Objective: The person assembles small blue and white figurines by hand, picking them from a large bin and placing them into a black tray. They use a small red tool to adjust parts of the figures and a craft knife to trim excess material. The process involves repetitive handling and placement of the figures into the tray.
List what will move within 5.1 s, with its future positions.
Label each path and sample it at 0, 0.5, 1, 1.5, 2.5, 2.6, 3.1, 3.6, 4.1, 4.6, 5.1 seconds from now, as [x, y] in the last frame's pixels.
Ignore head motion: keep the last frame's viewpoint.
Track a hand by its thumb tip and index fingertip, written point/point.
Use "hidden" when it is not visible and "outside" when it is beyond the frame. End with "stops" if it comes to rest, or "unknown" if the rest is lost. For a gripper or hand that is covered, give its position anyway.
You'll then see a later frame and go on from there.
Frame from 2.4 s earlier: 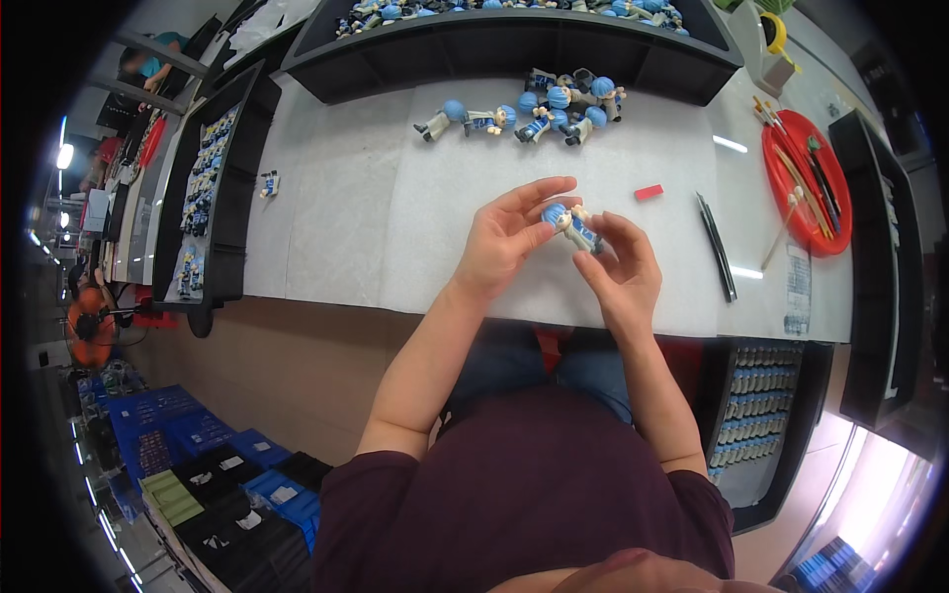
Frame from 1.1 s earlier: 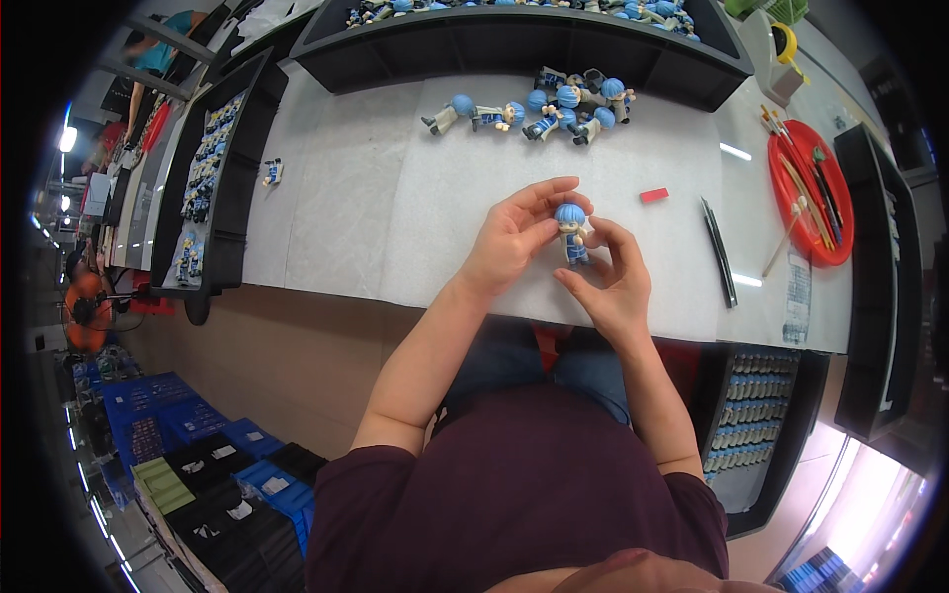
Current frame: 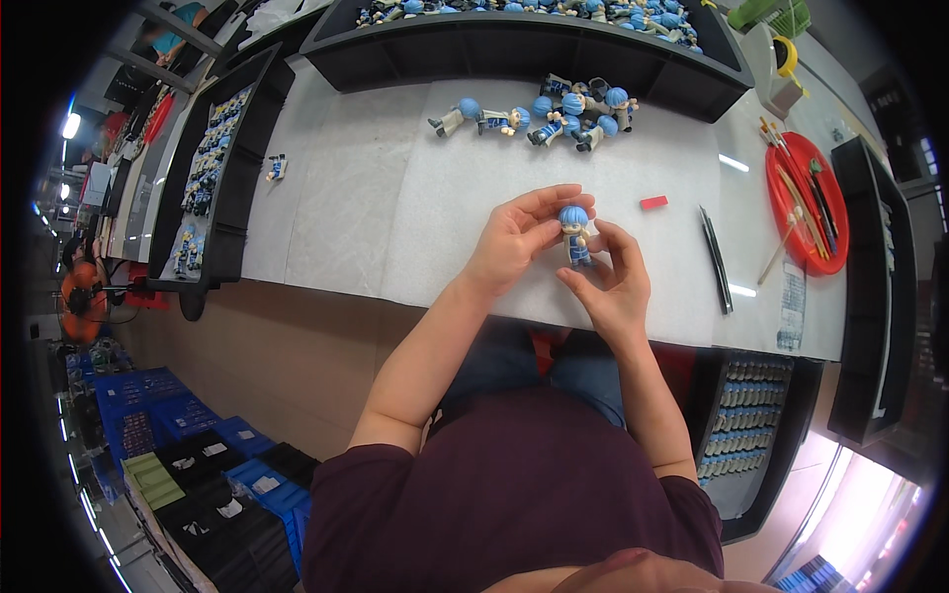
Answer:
blue-haired figurine: [575, 236] [578, 235] [585, 247] [592, 259] [582, 249] [582, 255] [701, 273] [728, 489] [700, 476] hidden hidden
left hand: [558, 225]/[579, 188] [572, 237]/[580, 188] [585, 255]/[584, 187] [585, 267]/[596, 203] [582, 273]/[580, 190] [586, 284]/[585, 200] [572, 255]/[565, 191] [540, 214]/[543, 181] [535, 218]/[539, 184] [570, 244]/[580, 223] [453, 122]/[451, 94]
right hand: [560, 273]/[595, 223] [568, 269]/[607, 220] [583, 267]/[605, 219] [586, 258]/[602, 230] [585, 269]/[602, 242] [585, 271]/[601, 248] [689, 284]/[729, 271] [720, 492]/[734, 488] [700, 484]/[708, 474] [709, 479]/[717, 475] [792, 437]/[809, 434]

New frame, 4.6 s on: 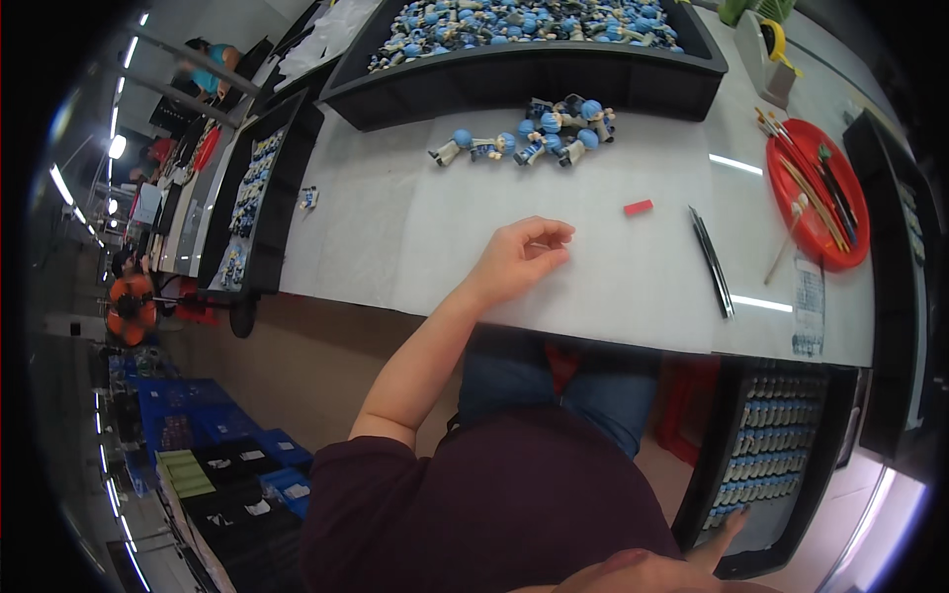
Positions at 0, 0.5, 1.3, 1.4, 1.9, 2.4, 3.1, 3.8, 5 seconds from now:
blue-haired figurine: [451, 147] [454, 144] [551, 208] stops
left hand: [558, 254]/[567, 233] [455, 151]/[452, 126] [528, 184]/[557, 169] [528, 186]/[558, 172] [532, 189]/[557, 176] [531, 188]/[557, 175] [534, 189]/[560, 177] [531, 188]/[553, 172] [541, 197]/[555, 172]
right hand: [741, 506]/[751, 502] [820, 455]/[838, 450] [552, 241]/[569, 212] [553, 243]/[570, 213] [556, 246]/[568, 219] [559, 246]/[572, 221] [558, 243]/[569, 226] [565, 241]/[572, 225] [556, 244]/[571, 225]

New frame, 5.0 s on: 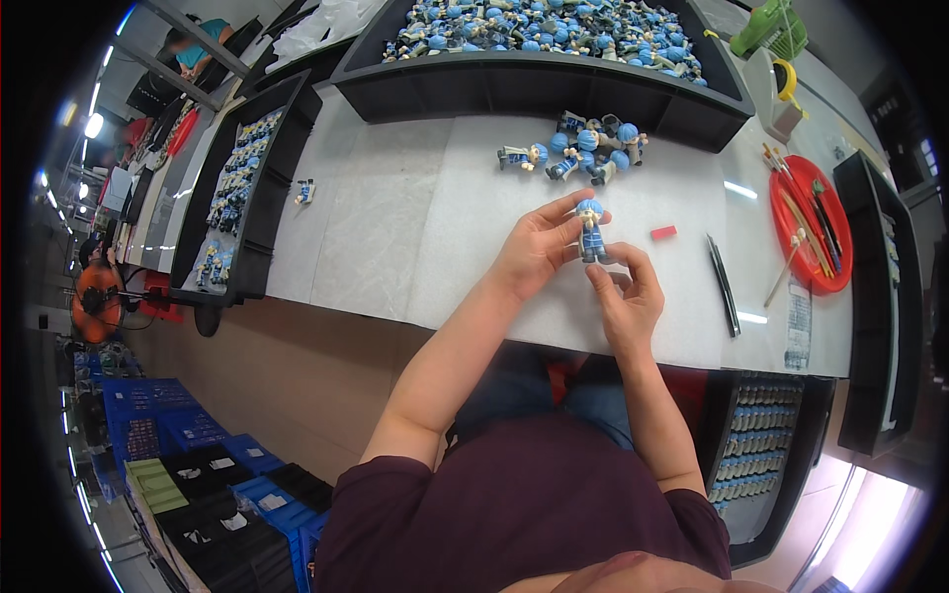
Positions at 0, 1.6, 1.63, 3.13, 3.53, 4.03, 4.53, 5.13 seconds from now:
blue-haired figurine: [590, 230] [600, 241] [600, 241] [607, 246] [608, 239] [614, 250] [710, 283] [738, 520]
left hand: [579, 217]/[592, 193] [580, 223]/[595, 207] [580, 222]/[595, 206] [588, 242]/[596, 200] [589, 244]/[601, 200] [593, 258]/[609, 214] [584, 260]/[600, 220] [553, 229]/[565, 201]
right hand: [592, 266]/[607, 248] [614, 257]/[612, 245] [614, 257]/[612, 246] [646, 254]/[643, 235] [668, 239]/[663, 213] [646, 252]/[646, 233] [715, 300]/[727, 273] [734, 522]/[743, 522]

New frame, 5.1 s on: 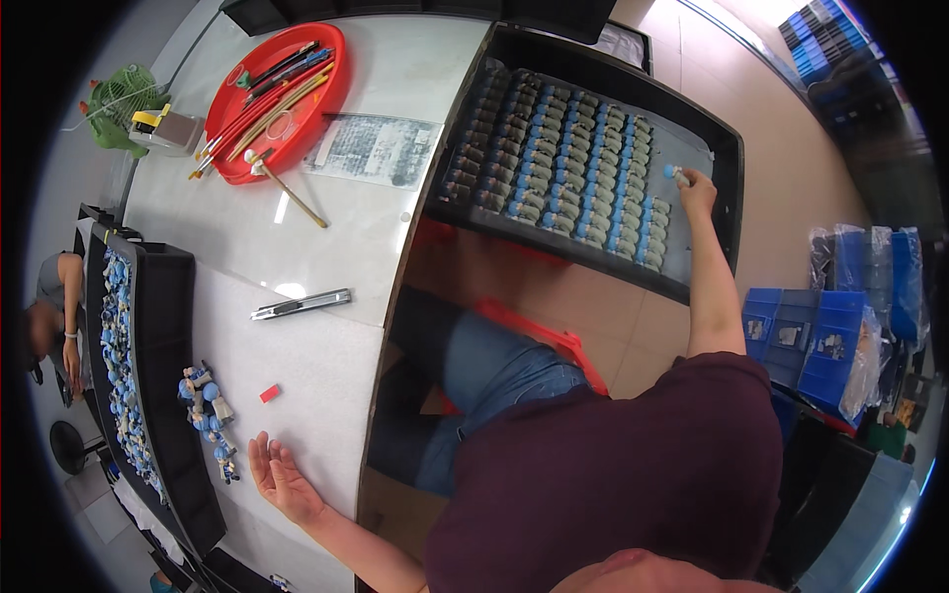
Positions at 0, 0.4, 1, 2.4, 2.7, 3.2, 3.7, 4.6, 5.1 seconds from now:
blue-haired figurine: [678, 175] [663, 189] hidden hidden hidden hidden hidden hidden hidden
blue-haired figurine: [225, 458] [225, 458] [225, 458] [270, 422] [272, 424] stops
left hand: [272, 459]/[251, 439] [269, 455]/[251, 436] [290, 430]/[276, 413] [245, 463]/[242, 438] [248, 461]/[245, 437] [250, 464]/[244, 442] stops
right hand: [679, 181]/[683, 168] [666, 193]/[666, 182] [659, 164]/[672, 157] [272, 442]/[270, 437] [272, 444]/[271, 440] [274, 435]/[270, 434] [274, 448]/[263, 436] [275, 436]/[263, 429] [284, 451]/[265, 441]

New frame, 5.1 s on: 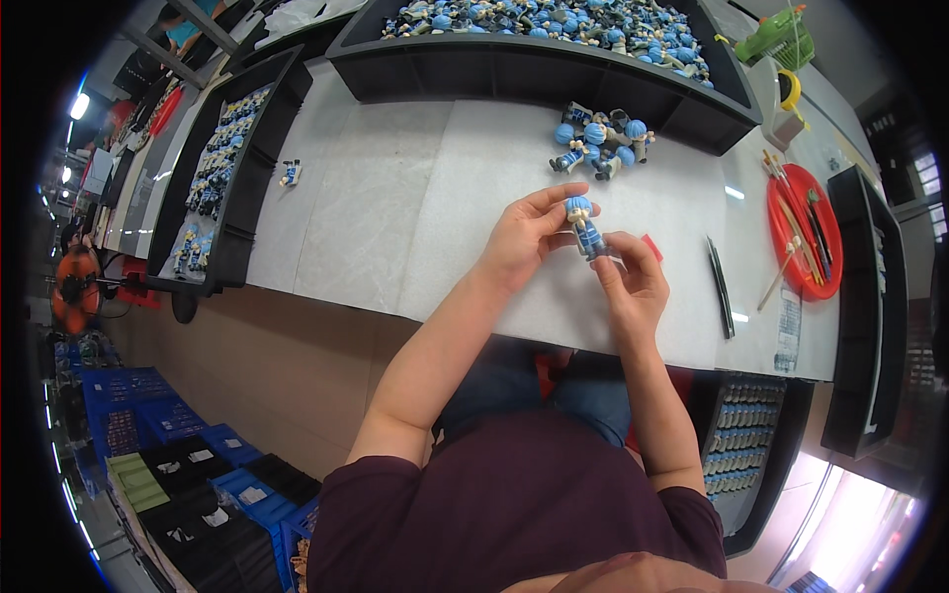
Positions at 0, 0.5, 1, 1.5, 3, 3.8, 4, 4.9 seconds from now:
left hand: [565, 206]/[584, 187] [564, 206]/[585, 189] [574, 218]/[586, 185] [564, 218]/[580, 194] [565, 232]/[579, 209] [568, 207]/[582, 192] [568, 207]/[582, 189] [572, 228]/[586, 192]

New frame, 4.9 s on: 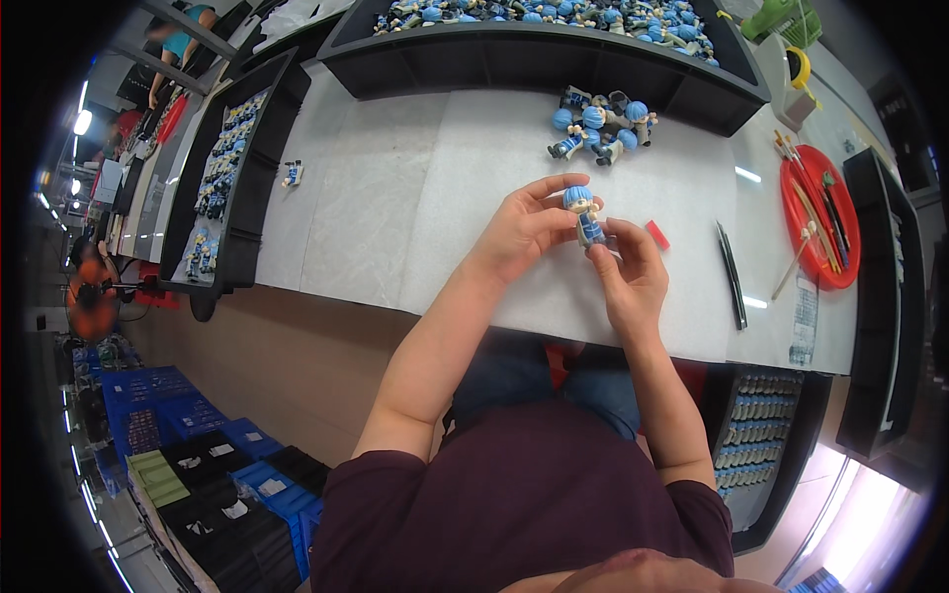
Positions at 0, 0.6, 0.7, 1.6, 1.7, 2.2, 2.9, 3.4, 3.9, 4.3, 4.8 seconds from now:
blue-haired figurine: [584, 216] [588, 215] [588, 210] [572, 180] [571, 182] stops
metal craft knife: [733, 276] [733, 276] [733, 276] [648, 222] [645, 219] [646, 221] [643, 229] stops
left hand: [572, 217]/[585, 178] [571, 205]/[584, 175] [571, 201]/[581, 172] [561, 194]/[557, 179] [563, 197]/[557, 178] [567, 208]/[561, 174] [573, 213]/[575, 180] stops
right hand: [594, 248]/[607, 221] [599, 243]/[612, 217] [611, 240]/[629, 212] [629, 214]/[630, 195] [611, 205]/[615, 194] [591, 204]/[611, 212] [588, 209]/[604, 212] [587, 211]/[601, 210] stops

